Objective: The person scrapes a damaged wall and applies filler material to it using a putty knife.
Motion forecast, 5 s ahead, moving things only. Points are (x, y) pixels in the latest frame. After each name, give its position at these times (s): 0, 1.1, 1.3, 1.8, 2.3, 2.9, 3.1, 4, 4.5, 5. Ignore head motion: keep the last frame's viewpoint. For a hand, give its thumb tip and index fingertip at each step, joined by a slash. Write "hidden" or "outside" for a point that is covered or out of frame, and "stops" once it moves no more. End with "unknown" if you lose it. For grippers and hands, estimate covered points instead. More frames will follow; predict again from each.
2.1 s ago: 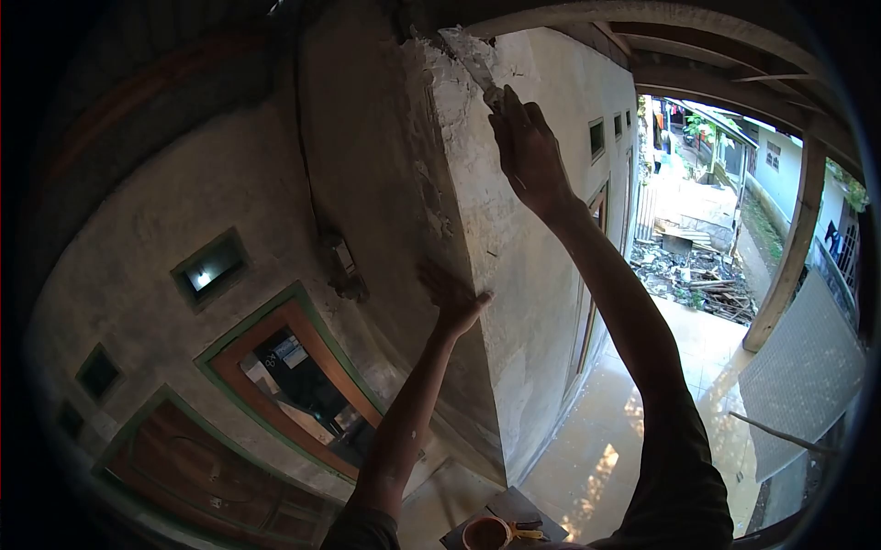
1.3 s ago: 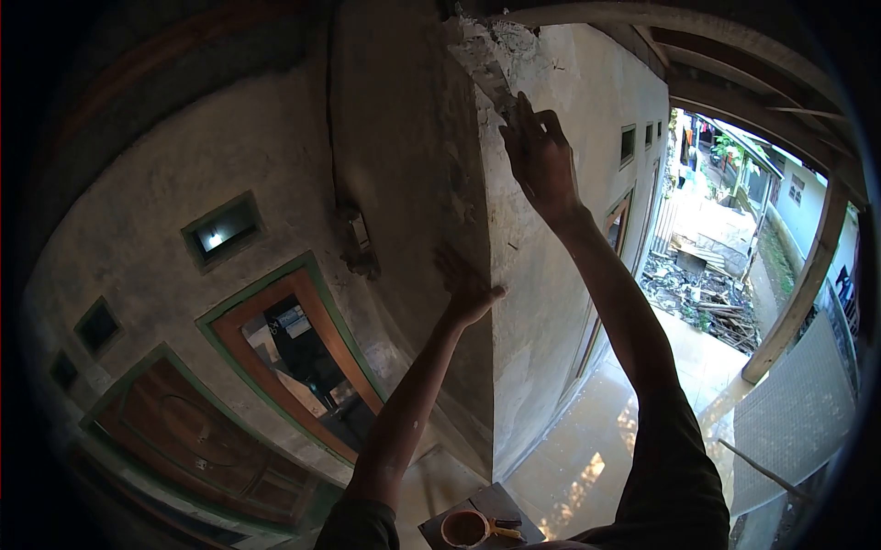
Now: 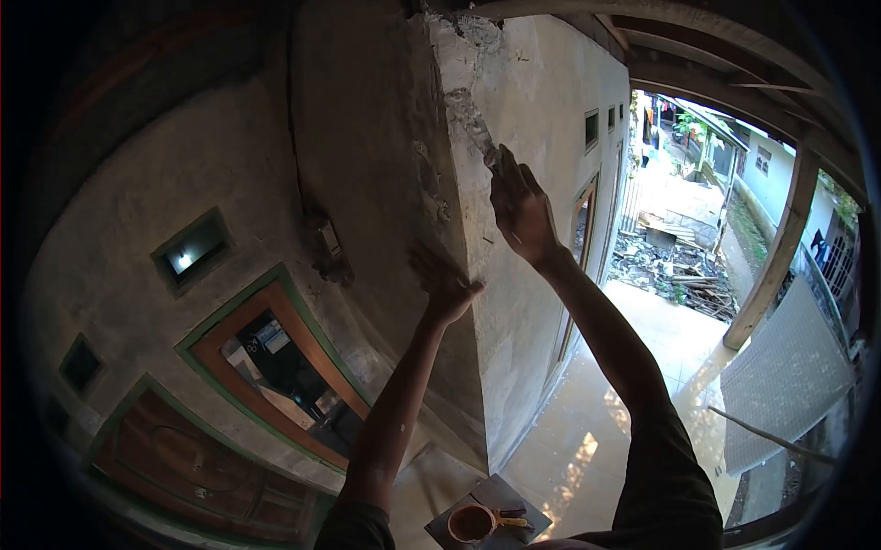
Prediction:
metal putty knife: (485, 144) (452, 284) (434, 296) (440, 277) (464, 102) (434, 32) (454, 31) (420, 30) (423, 93) (429, 113)
left hand: (482, 285)/(422, 247) (464, 324)/(470, 296) (452, 321)/(461, 291) (442, 304)/(462, 301) (489, 290)/(436, 243) (487, 287)/(430, 245) unknown
right hand: (498, 182)/(506, 144) (475, 296)/(463, 299) (461, 309)/(442, 315) (474, 311)/(449, 306) (486, 142)/(496, 121) (522, 13)/(478, 15) outside (457, 43)/(430, 18) (468, 91)/(444, 71) (450, 121)/(446, 97)

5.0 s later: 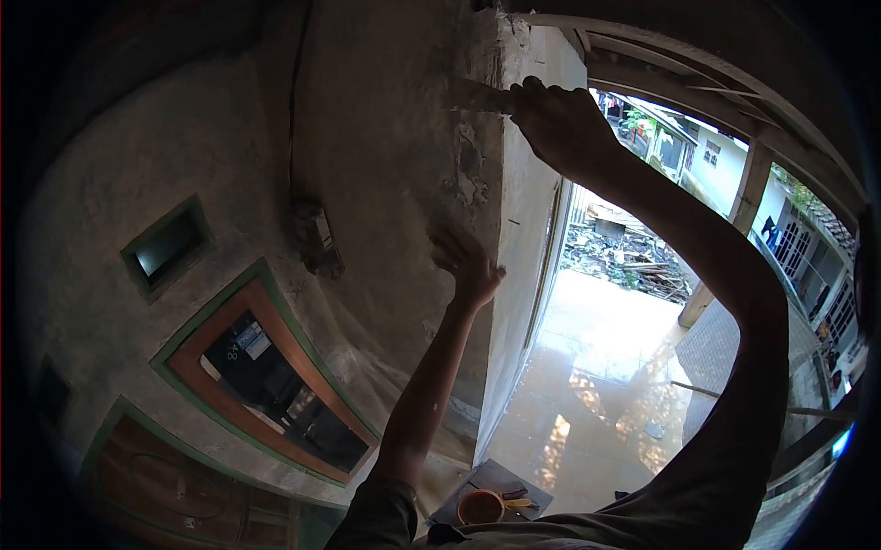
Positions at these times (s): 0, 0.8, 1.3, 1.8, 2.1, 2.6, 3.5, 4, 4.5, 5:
metal putty knife: (501, 100) (533, 89) (510, 139) (530, 133) (540, 73) (531, 61) (539, 168) (534, 148) (527, 149) (559, 112)
right hand: (521, 111)/(520, 90) (560, 111)/(562, 90) (543, 152)/(541, 127) (559, 146)/(556, 120) (566, 99)/(564, 74) (550, 99)/(553, 79) (553, 194)/(551, 188) (545, 178)/(545, 177) (533, 179)/(536, 179) (565, 141)/(568, 132)

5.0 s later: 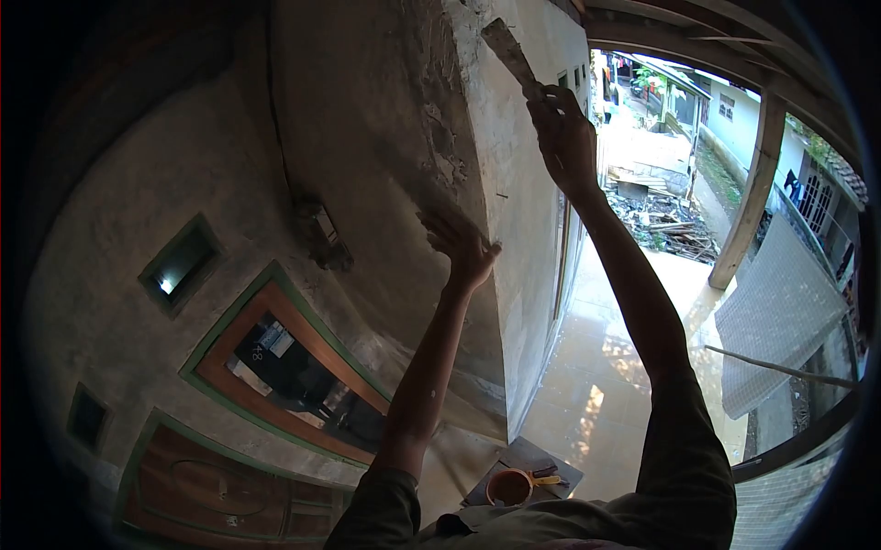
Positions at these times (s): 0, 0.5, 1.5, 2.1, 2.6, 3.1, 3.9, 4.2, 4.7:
metal putty knife: (523, 74) (492, 52) (505, 59) (521, 38) (497, 84) (485, 82) (421, 125) (415, 39) (413, 58)
left hand: (503, 243)/(439, 211) (500, 245)/(438, 210) (502, 246)/(432, 210) (501, 228)/(427, 191) (499, 227)/(430, 207) (500, 228)/(426, 205) (455, 139)/(460, 143) (425, 60)/(403, 65) (418, 85)/(388, 84)
right hand: (534, 104)/(538, 94) (511, 88)/(506, 55) (527, 104)/(523, 66) (536, 73)/(531, 41) (516, 112)/(514, 84) (495, 117)/(501, 89) (518, 201)/(525, 190) (503, 221)/(507, 189) (492, 216)/(502, 169)

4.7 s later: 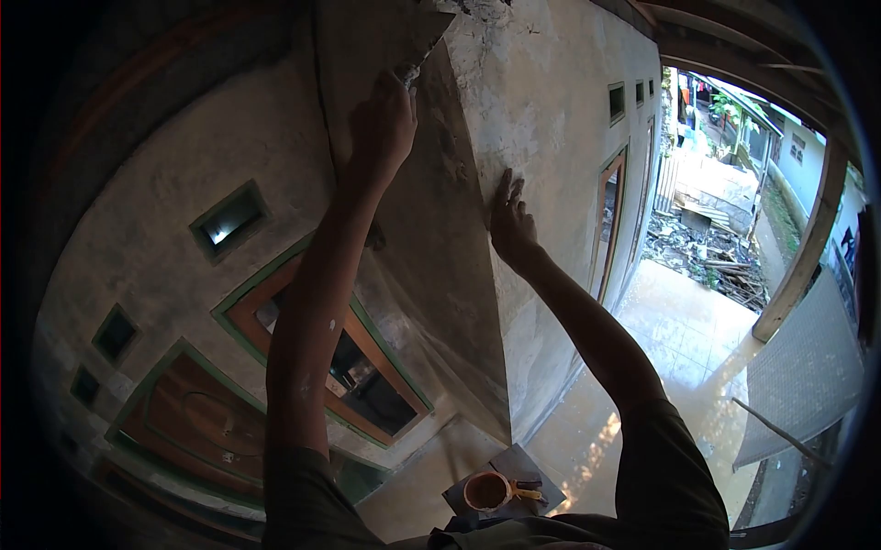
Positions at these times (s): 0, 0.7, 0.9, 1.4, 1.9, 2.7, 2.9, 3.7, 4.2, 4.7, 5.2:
metal putty knife: (413, 66) (427, 96) (433, 127) (442, 122) (431, 110) (437, 148) (422, 149) (413, 140) (406, 127) (430, 188) (436, 193)
left hand: (416, 91)/(392, 90) (438, 117)/(410, 107) (440, 147)/(412, 132) (451, 148)/(424, 141) (437, 134)/(413, 129) (436, 178)/(416, 165) (425, 173)/(407, 162) (415, 163)/(398, 157) (413, 155)/(398, 147) (424, 204)/(409, 198) (417, 212)/(444, 245)
right hand: (499, 218)/(513, 173) (501, 217)/(512, 173) (499, 217)/(512, 173) (498, 217)/(513, 172) (499, 217)/(513, 173) (506, 224)/(514, 174) (505, 223)/(513, 175) (505, 224)/(513, 174) (503, 225)/(512, 174) (507, 229)/(513, 173) (439, 235)/(442, 211)

